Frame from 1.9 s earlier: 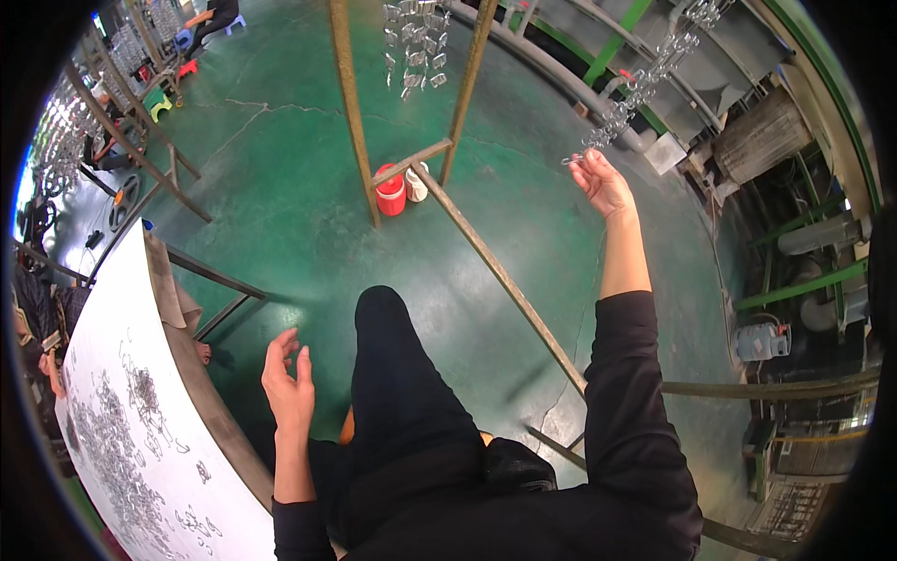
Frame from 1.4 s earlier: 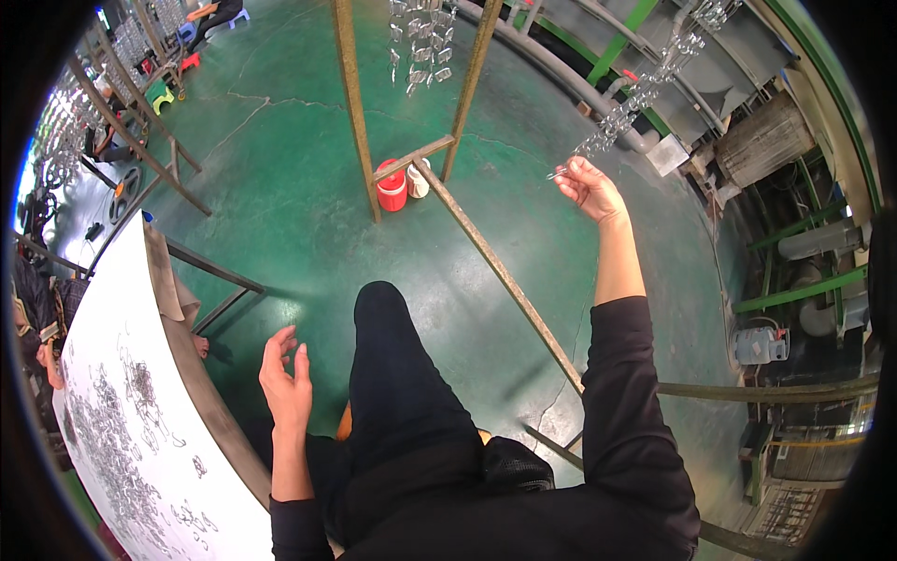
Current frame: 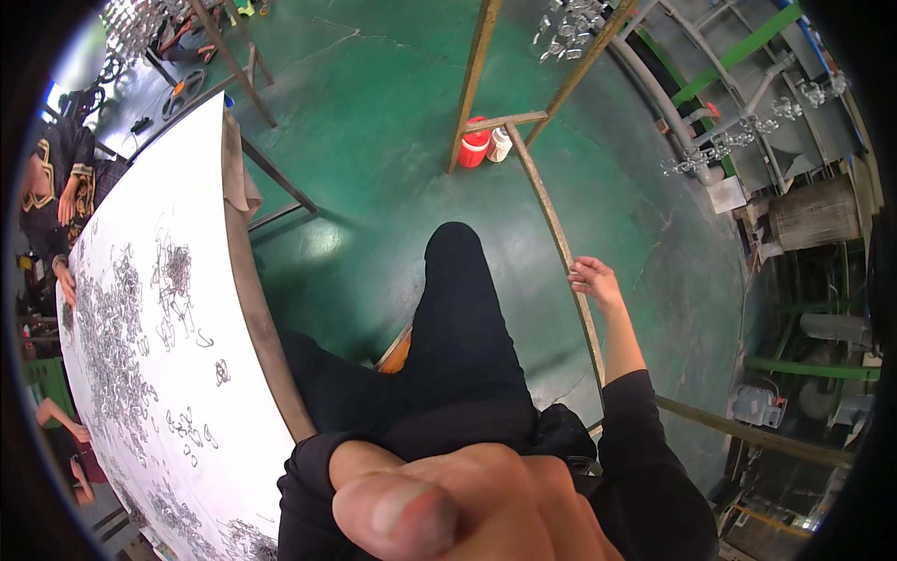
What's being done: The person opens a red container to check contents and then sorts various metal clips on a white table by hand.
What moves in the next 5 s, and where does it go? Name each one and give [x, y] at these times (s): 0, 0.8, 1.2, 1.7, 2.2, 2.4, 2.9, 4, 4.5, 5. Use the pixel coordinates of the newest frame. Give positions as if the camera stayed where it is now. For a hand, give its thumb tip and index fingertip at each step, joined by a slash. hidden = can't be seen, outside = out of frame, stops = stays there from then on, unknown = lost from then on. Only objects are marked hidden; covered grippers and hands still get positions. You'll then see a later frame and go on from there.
red insulated jug: [472, 149] [472, 149] [472, 149] [466, 150] [404, 128] [362, 118] [310, 246] [289, 263] [366, 258] [452, 325]
red jug lid: [476, 132] [476, 132] [476, 132] [475, 142] [417, 115] [360, 93] [94, 150] [184, 231] [480, 35] [571, 129]
left hand: [347, 399]/outside [312, 149]/[335, 164] [363, 251]/[374, 261] [356, 251]/[371, 261] [353, 264]/[363, 268] [335, 229]/[355, 233] [265, 221]/[323, 187] [248, 247]/[292, 190] [275, 269]/[320, 227] [291, 292]/[343, 254]
right hand: [579, 261]/[576, 256] [436, 171]/[435, 169] [442, 121]/[449, 118] [479, 127]/[485, 136] [417, 116]/[418, 126] [366, 94]/[367, 82] [130, 140]/[128, 83] [235, 261]/[185, 181] [581, 15]/outside [619, 120]/[553, 85]

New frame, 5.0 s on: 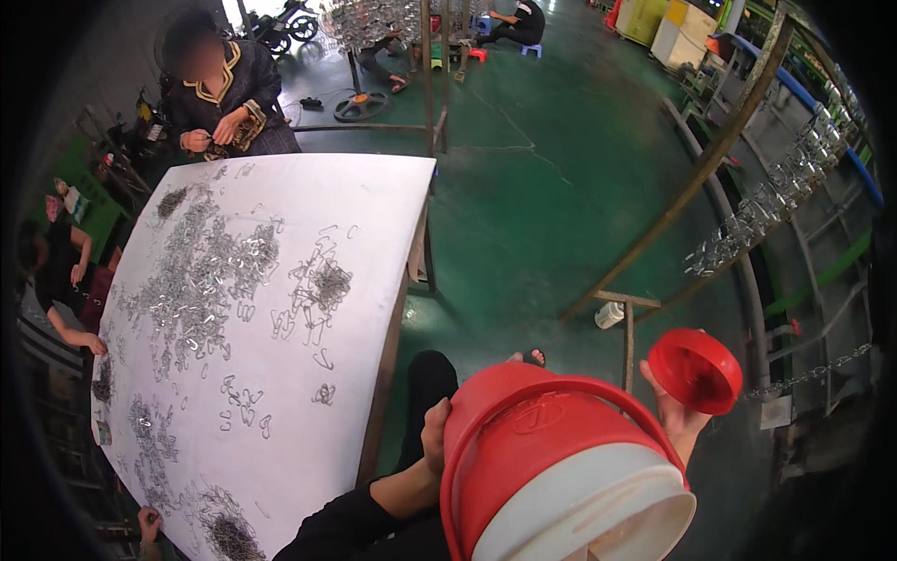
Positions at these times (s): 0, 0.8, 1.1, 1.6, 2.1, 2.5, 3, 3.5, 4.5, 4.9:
red insulated jug: [547, 463] [519, 488] [521, 481] [522, 475] [521, 473] [534, 441] [518, 398] [530, 441] [525, 380] [563, 327]
red jug lid: [695, 370] [683, 375] [681, 377] [676, 378] [677, 378] [704, 374] [619, 407] [612, 455] [574, 350] [575, 323]
left hand: [454, 388]/[504, 380] [437, 379]/[486, 367] [434, 379]/[483, 366] [433, 377]/[481, 366] [434, 378]/[483, 370] [447, 384]/[497, 374] [464, 370]/[514, 363] [508, 386]/[552, 386] [481, 360]/[505, 365] [450, 386]/[437, 361]
right hand: [724, 374]/[697, 332] [716, 371]/[691, 338] [716, 376]/[687, 338] [711, 377]/[681, 336] [714, 375]/[684, 338] [754, 408]/[736, 303] [616, 450]/[640, 380] [597, 479]/[570, 434] [567, 361]/[567, 354] [578, 335]/[577, 341]

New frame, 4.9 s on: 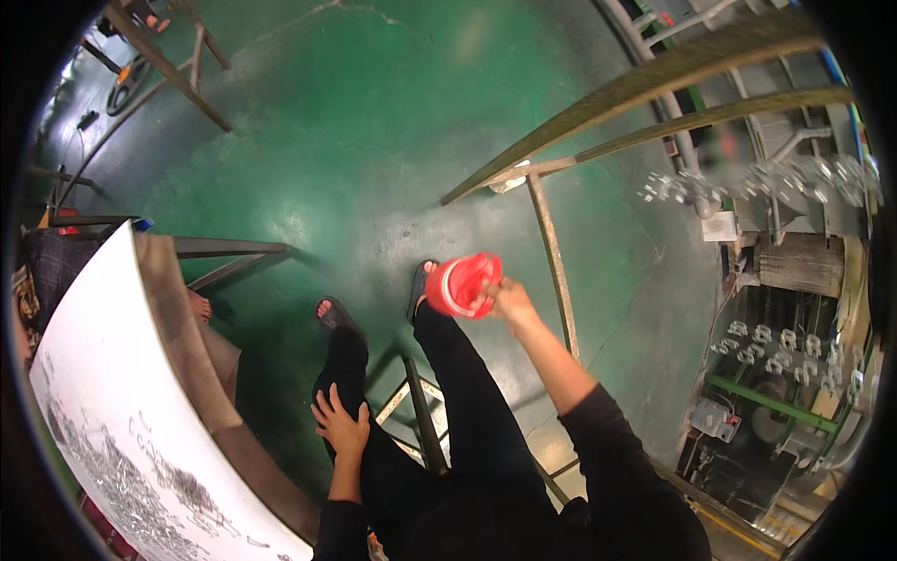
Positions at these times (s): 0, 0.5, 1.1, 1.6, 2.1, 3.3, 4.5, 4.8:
red insulated jug: [457, 288] [489, 206] stops
red jug lid: [472, 285] [501, 203] stops
left hand: [360, 407]/[329, 386] [366, 408]/[345, 384] [382, 417]/[363, 395] [415, 463]/[404, 446] outside/[335, 558] [214, 539]/[209, 529] [219, 532]/[215, 525] [215, 529]/[212, 521]
right hand: [482, 281]/[483, 285] [507, 202]/[504, 204] [480, 287]/[477, 292] [441, 408]/[434, 388] [468, 416]/[450, 408] [205, 496]/[190, 495] [184, 470]/[180, 465] [190, 490]/[187, 482]

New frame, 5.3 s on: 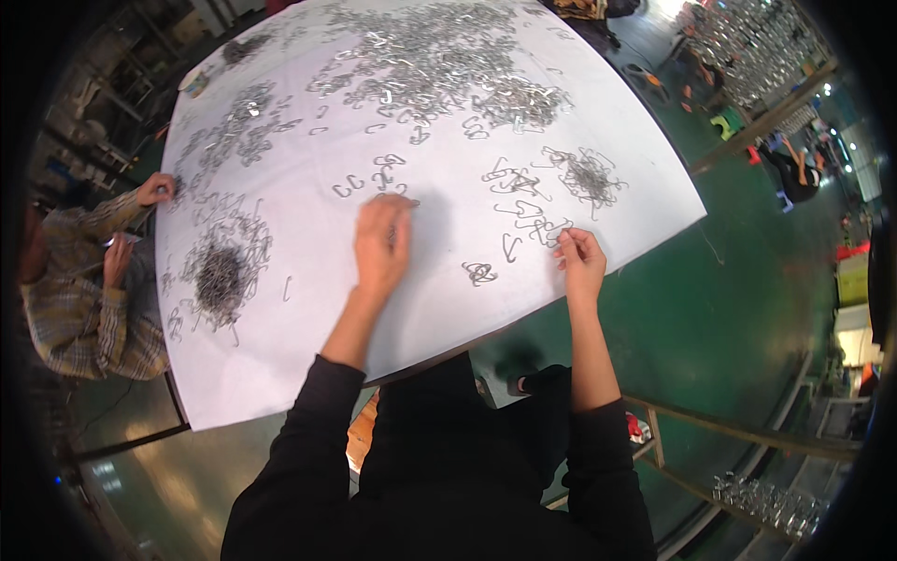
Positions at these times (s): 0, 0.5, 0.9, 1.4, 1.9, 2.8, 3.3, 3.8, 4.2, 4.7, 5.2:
small group of flat silver clips: [374, 180] [377, 219] [397, 219] [393, 225] stops
tangled clump of silver clips: hidden hidden hidden hidden [426, 78] [399, 89] outside [468, 70] hidden hidden hidden
small group of thin wire hooks: [513, 180] [513, 180] [513, 180] [522, 181] [547, 205] [547, 205] [547, 205] [547, 205] [547, 205] hidden hidden
left hand: [400, 208]/[405, 197] [405, 220]/[409, 199] [386, 212]/[390, 195] [364, 206]/[378, 197] [359, 208]/[373, 202] [359, 153]/[365, 148] [359, 154]/[366, 150] [364, 155]/[371, 151] [362, 154]/[370, 152] [360, 151]/[368, 148] [330, 147]/[329, 139]
right hand: [566, 234]/[564, 235] [554, 231]/[552, 231] [558, 216]/[564, 199] [496, 185]/[508, 157] [541, 158]/[546, 147] [392, 75]/[399, 65] outside [477, 39]/[477, 22] [424, 74]/[422, 70] [442, 79]/[452, 62] [371, 106]/[373, 88]

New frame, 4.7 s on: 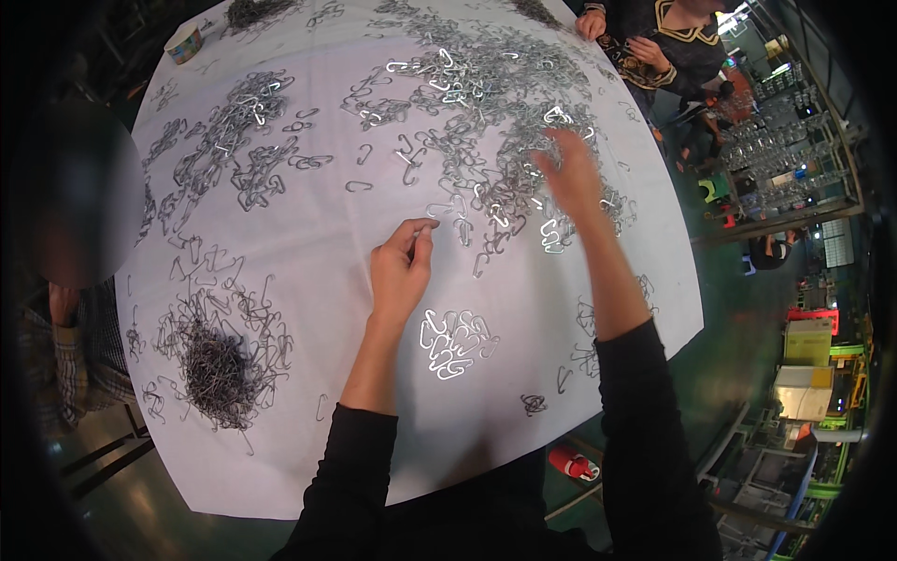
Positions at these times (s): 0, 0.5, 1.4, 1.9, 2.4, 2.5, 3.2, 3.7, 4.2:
handful of flat silver clips: hidden hidden [431, 219] [447, 252] [475, 317] [479, 343] [472, 371] [472, 380] [469, 388]
thin wire hook: hidden hidden hidden [574, 376] [525, 363] [494, 365] [497, 354] [501, 363] [508, 347]
left hand: [426, 232]/[433, 227] [387, 218]/[382, 199] [455, 217]/[452, 205] [451, 246]/[444, 237] [468, 305]/[473, 309] [470, 329]/[480, 331] [487, 375]/[489, 347] [483, 381]/[483, 357] [485, 391]/[485, 366]
right hand: [535, 156]/[548, 136] [441, 163]/[447, 135] unknown

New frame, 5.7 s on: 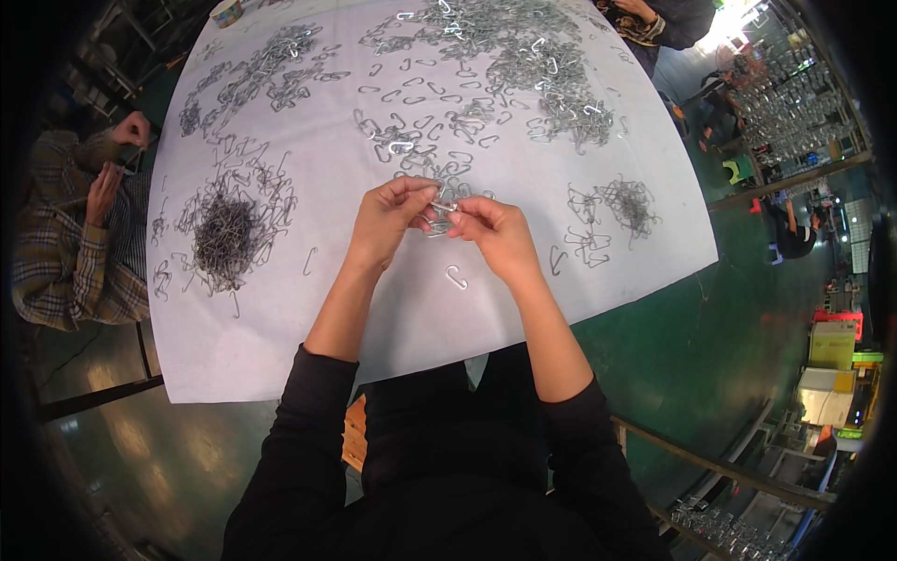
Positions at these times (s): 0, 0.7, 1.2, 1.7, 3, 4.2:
handful of flat silver clips: [433, 206] [418, 178] [424, 210] [367, 120] [407, 188] [413, 219]
thin wire hook: [451, 209] [440, 177] [445, 198] [468, 197] [424, 197] hidden
left hand: [431, 190]/[437, 188] [419, 168]/[419, 171] [426, 205]/[423, 211] [368, 118]/[358, 122] [399, 178]/[398, 195] [409, 201]/[413, 217]
right hand: [452, 228]/[451, 207] [446, 193]/[451, 186] [454, 208]/[455, 193] [466, 206]/[470, 190] [430, 206]/[435, 193] [429, 230]/[429, 208]

